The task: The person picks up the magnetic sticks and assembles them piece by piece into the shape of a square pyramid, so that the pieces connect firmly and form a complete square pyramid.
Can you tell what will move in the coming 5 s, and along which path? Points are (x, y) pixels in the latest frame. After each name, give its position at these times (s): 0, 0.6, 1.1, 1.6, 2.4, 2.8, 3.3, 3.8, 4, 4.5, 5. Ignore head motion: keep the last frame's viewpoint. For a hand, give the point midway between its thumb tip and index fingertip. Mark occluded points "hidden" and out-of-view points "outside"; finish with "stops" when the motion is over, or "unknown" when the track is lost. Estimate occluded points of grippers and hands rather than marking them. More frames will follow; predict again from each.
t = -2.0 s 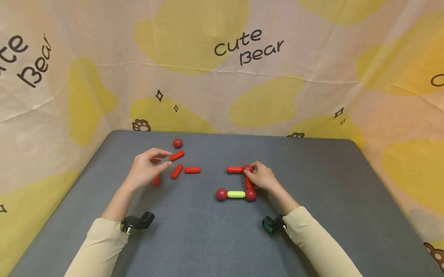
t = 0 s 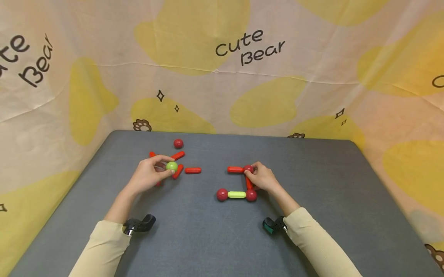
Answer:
green magnetic ball: (171, 167) (206, 165) (220, 169) stops
red magnetic stick: (194, 171) (194, 171) (194, 171) (194, 171) (194, 171) (194, 171) (196, 169) (197, 169) (199, 169) (204, 171) (209, 179)
left hand: (171, 167) (205, 166) (219, 170) (222, 169) (211, 164) (198, 163) (197, 168) (197, 170) (199, 171) (204, 172) (210, 177)

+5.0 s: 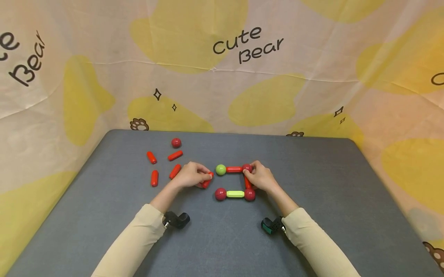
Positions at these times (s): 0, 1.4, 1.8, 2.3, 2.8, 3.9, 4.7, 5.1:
red magnetic stick: (207, 179) (220, 182) (222, 181) stops
red magnetic stick: (175, 171) (175, 171) (175, 171) (175, 171) (175, 171) (177, 168) (185, 165) (194, 165)
left hand: (209, 177) (218, 179) (218, 178) (218, 178) (206, 173) (175, 167) (184, 164) (193, 161)

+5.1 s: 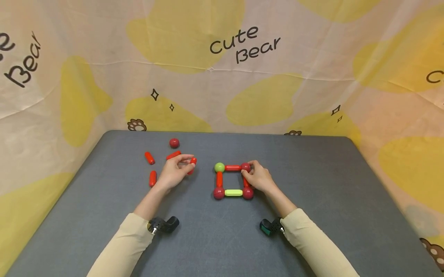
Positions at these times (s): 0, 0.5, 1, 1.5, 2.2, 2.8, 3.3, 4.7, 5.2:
green magnetic ball: (219, 168) (219, 168) (219, 168) (219, 168) (219, 168) (219, 168) (219, 169) (214, 179) (213, 180)
red magnetic stick: (219, 179) (219, 179) (219, 179) (219, 179) (219, 179) (219, 179) (220, 176) (223, 188) (224, 189)
red magnetic stick: (192, 165) (204, 171) (216, 179) (219, 186) (219, 185) (219, 185) (221, 186) (236, 191) (235, 191)
left hand: (191, 161) (204, 168) (215, 178) (219, 186) (211, 183) (214, 168) (219, 167) (212, 179) (185, 170)
right hand: (242, 169) (242, 169) (243, 168) (243, 169) (245, 168) (245, 180) (243, 183) (244, 174) (244, 175)

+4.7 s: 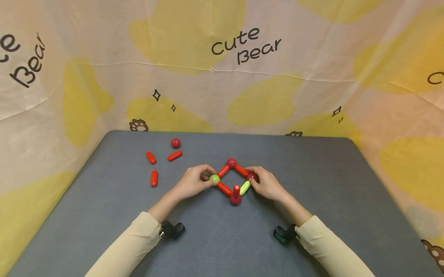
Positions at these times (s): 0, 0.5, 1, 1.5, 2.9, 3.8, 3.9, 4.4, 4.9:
red magnetic stick: (154, 178) (154, 178) (154, 178) (154, 181) (170, 168) (205, 168) (209, 168) (214, 171) (214, 172)
left hand: (213, 179) (186, 170) (157, 163) (152, 171) (168, 168) (204, 168) (208, 168) (213, 171) (214, 173)

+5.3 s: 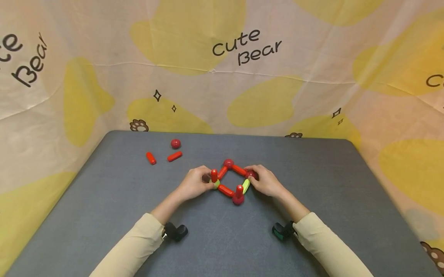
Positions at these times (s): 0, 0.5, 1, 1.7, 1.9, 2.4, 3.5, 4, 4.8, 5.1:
green magnetic ball: (216, 183) (219, 192) (220, 195) (221, 195) (222, 195) (231, 198) (236, 199) stops
red magnetic stick: (226, 191) (232, 192) (235, 192) (235, 192) (237, 191) (242, 189) (245, 186) stops
red magnetic stick: (239, 191) (248, 185) (250, 182) (250, 183) (251, 182) (254, 175) (252, 170) stops
red magnetic stick: (214, 175) (217, 185) (220, 187) (221, 186) (222, 187) (231, 190) (237, 191) stops
left hand: (212, 184) (215, 192) (210, 182) (215, 168) (215, 169) (214, 176) (200, 168) (179, 149) (177, 153) (176, 155)
right hand: (244, 174) (241, 166) (246, 169) (245, 185) (246, 185) (247, 180) (246, 176) stops

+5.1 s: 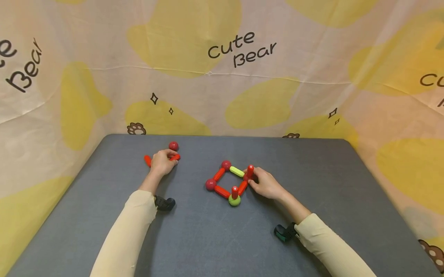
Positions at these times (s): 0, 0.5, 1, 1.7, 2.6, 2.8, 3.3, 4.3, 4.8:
green magnetic ball: (234, 200) (234, 200) (234, 200) (234, 200) (234, 200) (234, 200) (236, 197) (246, 192) (246, 192)
red magnetic stick: (243, 188) (243, 188) (243, 188) (243, 188) (243, 188) (243, 188) (243, 184) (242, 179) (242, 179)
red magnetic stick: (250, 172) (250, 172) (250, 172) (250, 172) (250, 172) (250, 172) (248, 168) (241, 161) (240, 161)
red magnetic stick: (234, 192) (234, 192) (234, 192) (234, 192) (234, 192) (234, 192) (237, 190) (247, 185) (247, 184)
red magnetic stick: (175, 158) (180, 157) (191, 160) (206, 172) (210, 177) (210, 177) (210, 179) (219, 189) (219, 189)
left hand: (174, 157) (179, 155) (192, 160) (206, 172) (211, 177) (211, 178) (209, 185) (215, 196) (206, 180)
right hand: (244, 177) (244, 177) (244, 177) (244, 177) (243, 177) (243, 177) (243, 173) (238, 167) (245, 173)

